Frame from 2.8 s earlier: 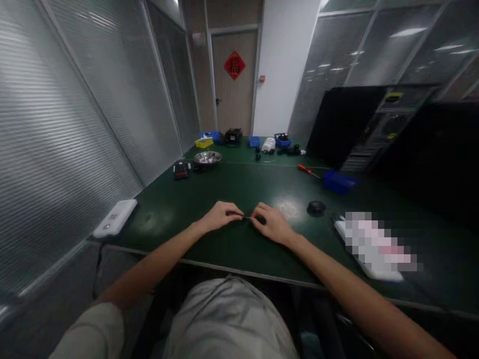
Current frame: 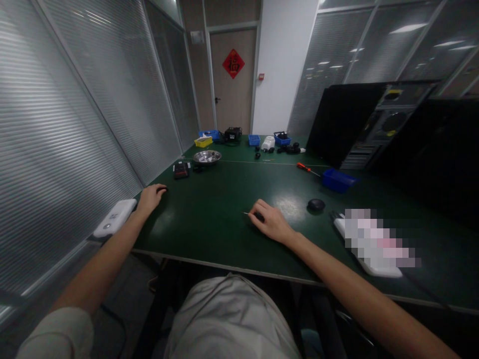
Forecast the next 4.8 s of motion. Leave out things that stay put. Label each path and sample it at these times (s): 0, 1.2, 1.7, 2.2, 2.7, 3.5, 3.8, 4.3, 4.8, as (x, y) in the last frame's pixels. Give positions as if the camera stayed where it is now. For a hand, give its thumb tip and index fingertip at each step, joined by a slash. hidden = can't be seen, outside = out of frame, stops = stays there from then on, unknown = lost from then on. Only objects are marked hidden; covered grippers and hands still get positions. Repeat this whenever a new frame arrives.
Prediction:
small black plastic part: hidden hidden hidden hidden hidden (174, 189) (228, 204) (239, 212) (244, 217)
left hand: (167, 190)/(169, 188) (163, 192)/(169, 189) (162, 192)/(168, 188) (163, 193)/(169, 189) (164, 191)/(167, 189) (172, 189)/(173, 189) (225, 205)/(227, 204) (239, 218)/(242, 208) (241, 217)/(245, 215)

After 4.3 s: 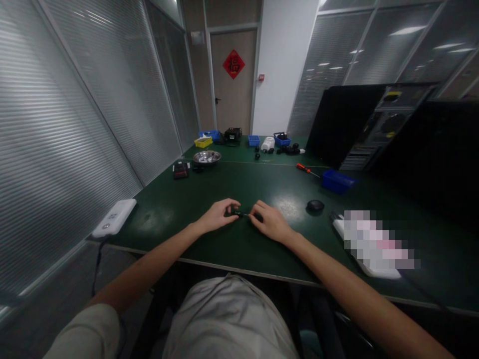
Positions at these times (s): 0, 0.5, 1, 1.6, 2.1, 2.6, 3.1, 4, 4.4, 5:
left hand: (238, 218)/(241, 209) (240, 218)/(244, 216) (241, 219)/(244, 218) (243, 221)/(246, 219) (240, 215)/(244, 216) (239, 211)/(244, 213) (245, 220)/(245, 217) (164, 190)/(167, 187) stops

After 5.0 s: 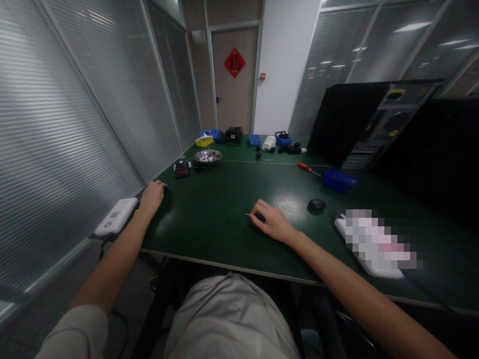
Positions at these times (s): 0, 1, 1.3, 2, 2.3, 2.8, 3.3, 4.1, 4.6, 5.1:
small black plastic part: hidden hidden hidden (166, 188) (225, 200) (240, 211) (244, 215) (245, 216) (245, 212) (240, 209)
left hand: (164, 189)/(169, 188) (164, 189)/(167, 188) (163, 189)/(166, 188) (165, 189)/(167, 189) (222, 202)/(223, 201) (243, 217)/(245, 210) (241, 217)/(245, 214) (244, 219)/(247, 217) (243, 212)/(245, 213) (238, 208)/(245, 209)

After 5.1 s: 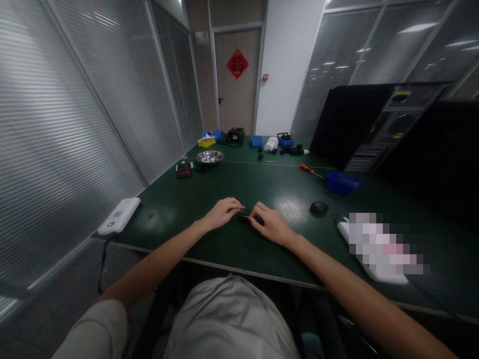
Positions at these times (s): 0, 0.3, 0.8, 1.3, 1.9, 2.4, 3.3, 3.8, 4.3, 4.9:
small black plastic part: (242, 211) (241, 213) (220, 197) hidden hidden hidden (209, 194) (246, 214) (248, 216) (248, 218)
left hand: (240, 210)/(247, 211) (246, 221)/(247, 217) (218, 199)/(223, 196) (171, 186)/(173, 183) (169, 186)/(173, 184) (169, 185)/(171, 185) (206, 193)/(207, 193) (248, 219)/(248, 214) stops

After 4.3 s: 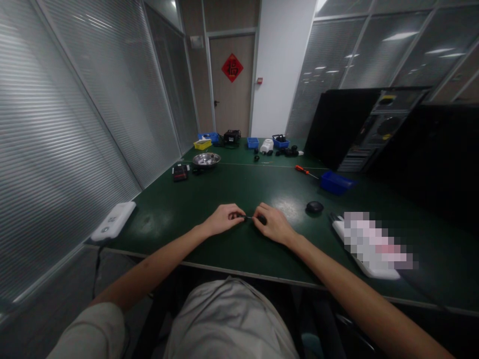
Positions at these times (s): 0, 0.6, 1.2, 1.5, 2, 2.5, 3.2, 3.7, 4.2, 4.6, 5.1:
left hand: (244, 220)/(246, 217) (244, 220)/(246, 218) (246, 218)/(247, 220) (244, 217)/(246, 218) (241, 213)/(245, 214) (243, 218)/(246, 215) (164, 190)/(166, 188) stops

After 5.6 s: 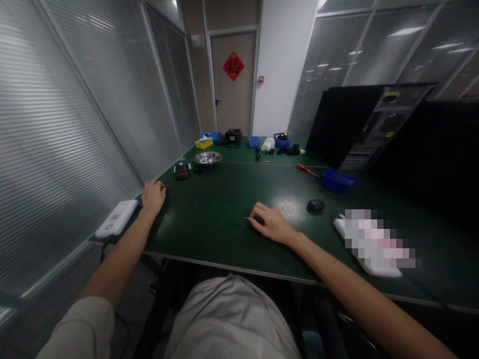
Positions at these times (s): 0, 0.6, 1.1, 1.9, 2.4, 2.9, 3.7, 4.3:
small black-handled screwdriver: (257, 219) (257, 220) (256, 220) (252, 209) (253, 210) (252, 210) stops
small black plastic part: hidden hidden (175, 190) (235, 206) (239, 208) (241, 209) (242, 211) (239, 208)
left hand: (165, 189)/(164, 188) (167, 186)/(164, 190) (174, 190)/(174, 188) (238, 212)/(244, 199) (239, 211)/(241, 208) (238, 211)/(242, 208) (240, 209)/(243, 210) (235, 208)/(243, 209)
right hand: (252, 220)/(252, 220) (251, 221)/(252, 220) (250, 221)/(251, 220) (248, 211)/(249, 211) (250, 211)/(250, 211) (247, 212)/(248, 212) stops

